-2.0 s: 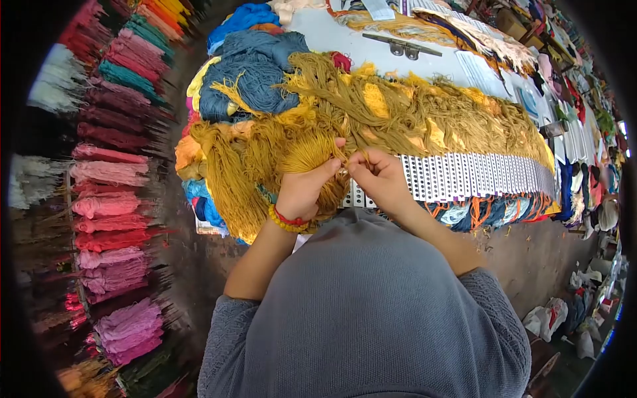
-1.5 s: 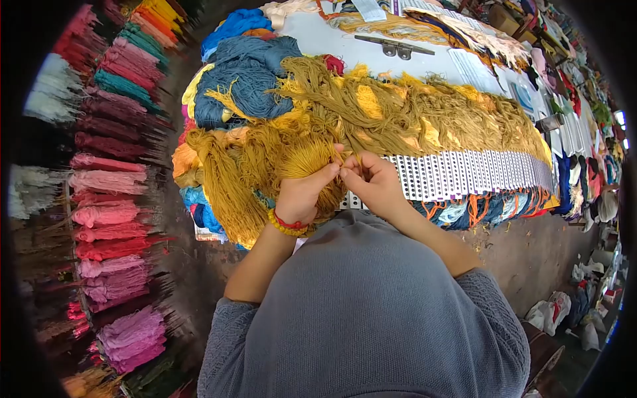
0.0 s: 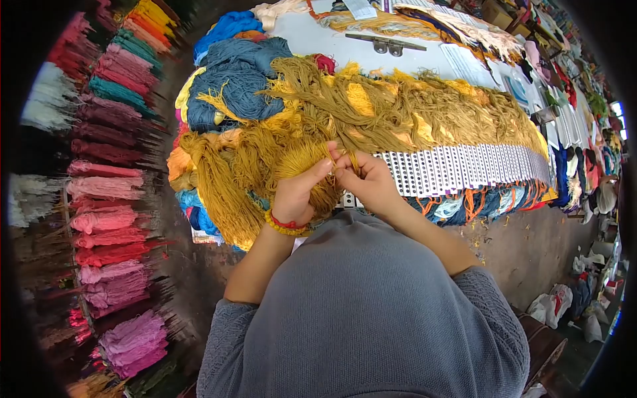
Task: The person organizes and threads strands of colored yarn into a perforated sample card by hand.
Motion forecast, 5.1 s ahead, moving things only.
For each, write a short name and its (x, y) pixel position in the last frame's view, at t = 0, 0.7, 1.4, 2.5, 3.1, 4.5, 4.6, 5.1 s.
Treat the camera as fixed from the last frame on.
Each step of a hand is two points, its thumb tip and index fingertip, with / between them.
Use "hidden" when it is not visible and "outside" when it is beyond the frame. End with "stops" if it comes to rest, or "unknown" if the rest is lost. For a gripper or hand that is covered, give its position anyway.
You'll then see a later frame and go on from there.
mustard yellow yarn skein: (301, 164) (301, 165) (310, 163) (198, 144) (310, 151) (312, 157) (314, 157) (324, 154)
thin bunch of mustard yarn strands: (352, 160) (356, 163) (348, 148) (510, 175) (426, 150) (428, 153) (428, 153) (420, 150)
left hand: (322, 159)/(332, 146) (330, 168)/(330, 146) (322, 167)/(331, 175) (142, 94)/(147, 97) (359, 161)/(356, 173) (354, 168)/(349, 179) (354, 167)/(350, 177) (363, 156)/(370, 159)
right hand: (337, 172)/(337, 173) (342, 174)/(342, 176) (363, 147)/(367, 148) (558, 143)/(553, 142) (369, 160)/(370, 162) (371, 164)/(375, 160) stops

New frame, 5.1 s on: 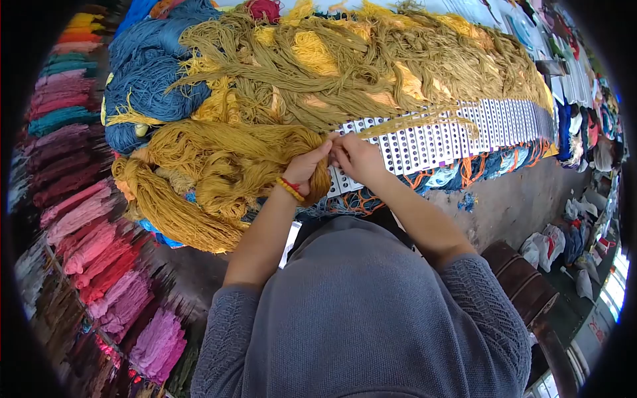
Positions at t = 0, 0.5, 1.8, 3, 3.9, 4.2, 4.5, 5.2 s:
mustard yellow yarn skein: (274, 145) (241, 165) (238, 190) (246, 199) (241, 204) (241, 200) (242, 197) (241, 209)
thin bunch of mustard yarn strands: (408, 123) (298, 144) hidden hidden hidden hidden hidden hidden
thin bunch of mustard yarn strands: hidden hidden hidden (334, 202) (324, 204) (312, 203) (312, 204) (343, 209)
left hand: (327, 140)/(338, 138) (228, 157)/(229, 162) (280, 198)/(287, 153) (273, 196)/(307, 174) (287, 217)/(290, 172) (277, 218)/(292, 180) (274, 214)/(297, 178) (294, 221)/(295, 177)
right hand: (337, 150)/(339, 143) (328, 152)/(334, 134) (306, 205)/(302, 202) (307, 217)/(305, 214) (321, 215)/(319, 218) (323, 216)/(321, 216) (327, 218)/(324, 218) (322, 226)/(323, 229)

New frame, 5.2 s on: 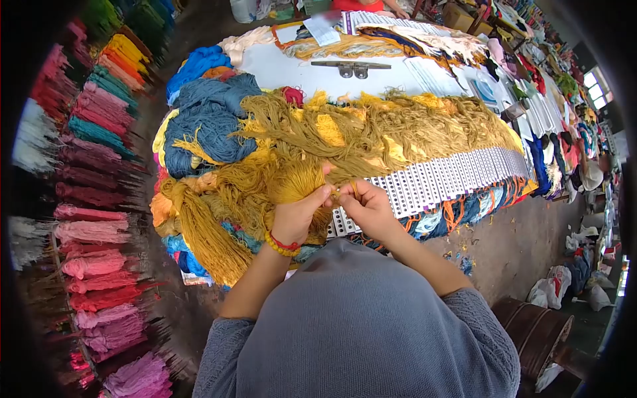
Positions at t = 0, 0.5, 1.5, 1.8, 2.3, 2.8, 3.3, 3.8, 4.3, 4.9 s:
thin bunch of mustard yarn strands: (352, 187) hidden hidden hidden hidden (337, 198) (347, 193) (341, 200) (336, 202) (340, 197)
left hand: (327, 188)/(327, 170) (325, 198)/(322, 176) (315, 193)/(317, 181) (313, 194)/(316, 181) (311, 194)/(318, 179) (316, 196)/(324, 185) (315, 193)/(330, 196) (311, 188)/(322, 192) (326, 193)/(327, 207) (321, 192)/(330, 201)
right hand: (341, 199)/(341, 202) (332, 207)/(334, 211) (323, 211)/(327, 216) (320, 208)/(321, 215) (325, 206)/(328, 206) (332, 210)/(324, 206) (348, 201)/(334, 199) (338, 208)/(329, 205) (341, 209)/(332, 218) (341, 203)/(338, 216)

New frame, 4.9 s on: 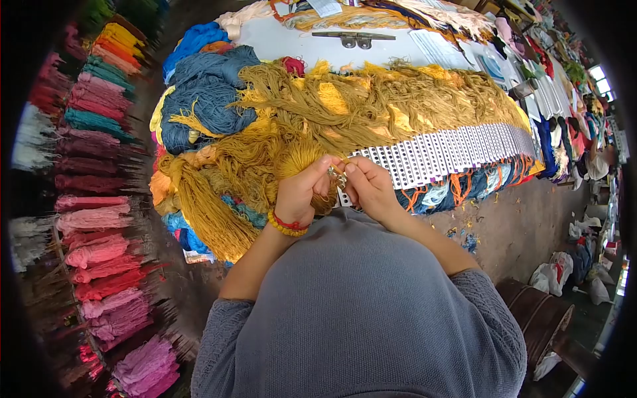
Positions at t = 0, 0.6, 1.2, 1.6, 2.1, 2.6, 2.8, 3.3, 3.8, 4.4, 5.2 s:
mustard yellow yarn skein: (298, 161) (300, 163) (300, 165) (304, 167) (304, 164) (300, 162) (282, 155) (228, 181) (188, 155) (296, 156) (303, 158)
thin bunch of mustard yarn strands: (344, 162) (357, 157) (356, 161) (358, 162) (357, 159) (347, 172) (351, 137) (355, 124) (493, 137) (412, 137) (411, 139)
left hand: (324, 157)/(334, 167) (308, 152)/(337, 151) (328, 167)/(330, 150) (331, 169)/(335, 154) (327, 169)/(337, 166) (311, 163)/(319, 163) (291, 157)/(298, 156) (176, 157)/(176, 162) (147, 118)/(149, 120) (352, 160)/(350, 171) (351, 158)/(355, 164)
right hand: (346, 169)/(343, 183) (340, 165)/(336, 162) (344, 167)/(342, 175) (345, 169)/(343, 172) (349, 163)/(344, 170) (376, 149)/(373, 157) (374, 136)/(380, 144) (441, 101)/(442, 107) (533, 115)/(527, 114) (355, 157)/(357, 157) (353, 157)/(359, 156)

